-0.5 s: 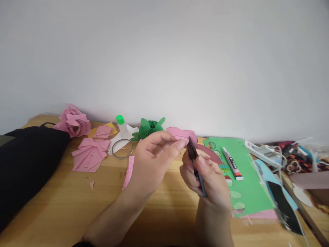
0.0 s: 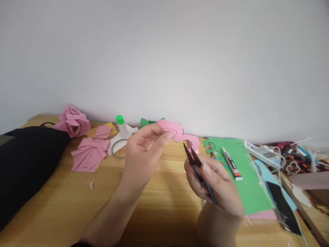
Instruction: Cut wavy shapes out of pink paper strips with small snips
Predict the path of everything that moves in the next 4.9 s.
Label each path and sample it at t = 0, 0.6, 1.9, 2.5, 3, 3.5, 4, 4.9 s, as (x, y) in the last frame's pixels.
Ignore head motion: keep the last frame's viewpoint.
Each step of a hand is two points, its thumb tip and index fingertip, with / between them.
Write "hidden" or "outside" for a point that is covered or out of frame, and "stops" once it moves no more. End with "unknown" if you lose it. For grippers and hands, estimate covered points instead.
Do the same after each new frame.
small blue-handled snips: (197, 169) (197, 166) (199, 163) stops
wavy pink paper cutout: (179, 133) (185, 137) (186, 141) (186, 142) (188, 142) (189, 142) (190, 143) (193, 143)
left hand: (172, 130)/(169, 136) (179, 138)/(182, 143) (184, 144)/(187, 149) stops
right hand: (200, 164)/(194, 182) (196, 156)/(191, 176) (198, 149)/(193, 172) (199, 150)/(201, 179) (199, 153)/(203, 183) (199, 153)/(198, 176) stops

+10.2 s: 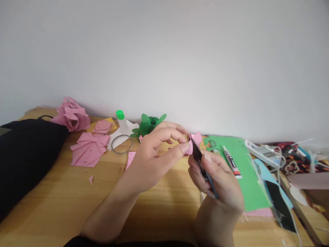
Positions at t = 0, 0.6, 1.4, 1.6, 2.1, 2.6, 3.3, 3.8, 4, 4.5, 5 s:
small blue-handled snips: (202, 164) (202, 165) (207, 158) (207, 157) (214, 151) (253, 154) (237, 169) (196, 169) (191, 166) (191, 169) (182, 167)
wavy pink paper cutout: (194, 141) (193, 142) (192, 146) (192, 145) (191, 144) (187, 146) (206, 166) (186, 159) (181, 161) stops
pink paper strip with drawn wavy lines: (131, 159) (131, 159) (131, 159) (131, 159) (131, 159) (131, 159) (131, 159) (131, 159) (131, 159) (131, 159) (134, 191)
small pink paper offcut: hidden hidden hidden hidden (199, 139) (230, 147) hidden hidden hidden hidden hidden
left hand: (187, 143)/(189, 152) (188, 143)/(188, 153) (193, 150)/(198, 154) (193, 150)/(201, 151) (192, 149)/(199, 152) (188, 147)/(195, 145) (204, 161)/(211, 156) (186, 152)/(186, 149) (180, 150)/(179, 146) (128, 154)/(128, 147) (133, 156)/(132, 148)
right hand: (203, 153)/(204, 178) (202, 153)/(204, 177) (213, 143)/(196, 167) (212, 143)/(194, 166) (195, 148)/(194, 151) (231, 149)/(232, 154) (224, 162)/(223, 170) (187, 159)/(184, 162) (182, 162)/(182, 158) (182, 167)/(184, 164) (174, 168)/(175, 164)

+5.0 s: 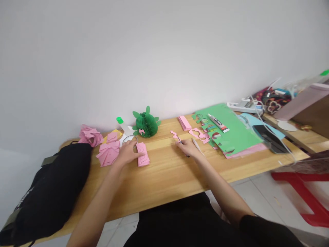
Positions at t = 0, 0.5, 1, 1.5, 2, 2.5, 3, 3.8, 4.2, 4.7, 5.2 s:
small blue-handled snips: (181, 142) (182, 137) (169, 141) (180, 137) (178, 118) (177, 100) (161, 106) (156, 111) stops
pink paper strip with drawn wavy lines: (142, 154) (143, 154) (162, 154) (165, 150) (158, 128) (148, 107) (137, 109) (139, 111) stops
left hand: (141, 147)/(139, 142) (143, 145)/(140, 144) (157, 141)/(157, 141) (165, 146)/(162, 149) (155, 126)/(153, 123) (156, 106)/(157, 113) (142, 100)/(144, 107) (143, 103)/(146, 112) (145, 102)/(144, 106) stops
right hand: (175, 144)/(176, 143) (179, 138)/(180, 140) (160, 142)/(163, 148) (175, 139)/(175, 139) (169, 118)/(171, 127) (165, 98)/(168, 104) (161, 100)/(155, 110) (156, 103)/(154, 117) (154, 102)/(156, 117) (154, 102)/(154, 116) (155, 102)/(158, 116)

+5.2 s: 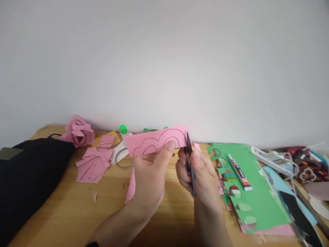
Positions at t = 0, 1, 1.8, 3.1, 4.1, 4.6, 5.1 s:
small blue-handled snips: (190, 161) (193, 162) (196, 162) (196, 162) (198, 165) stops
pink paper strip with drawn wavy lines: (157, 141) (160, 140) (164, 139) (165, 138) (163, 137) (163, 137) hidden
left hand: (173, 140)/(173, 144) (173, 141)/(173, 153) (179, 141)/(178, 154) (177, 141)/(174, 156) (177, 142)/(172, 158) (175, 142)/(165, 164) unknown
right hand: (193, 149)/(185, 168) (194, 150)/(189, 170) (199, 149)/(187, 167) (199, 150)/(192, 170) (200, 154)/(197, 175) (202, 155)/(202, 176) (202, 153)/(202, 177)

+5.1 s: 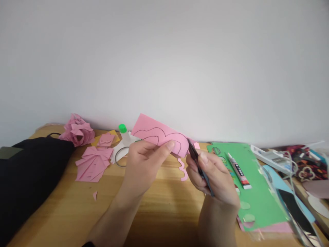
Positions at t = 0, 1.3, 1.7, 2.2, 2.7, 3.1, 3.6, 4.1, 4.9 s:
pink paper strip with drawn wavy lines: hidden (161, 136) (161, 135) (161, 134) (163, 138) (164, 137) (167, 134) (169, 135) (172, 136)

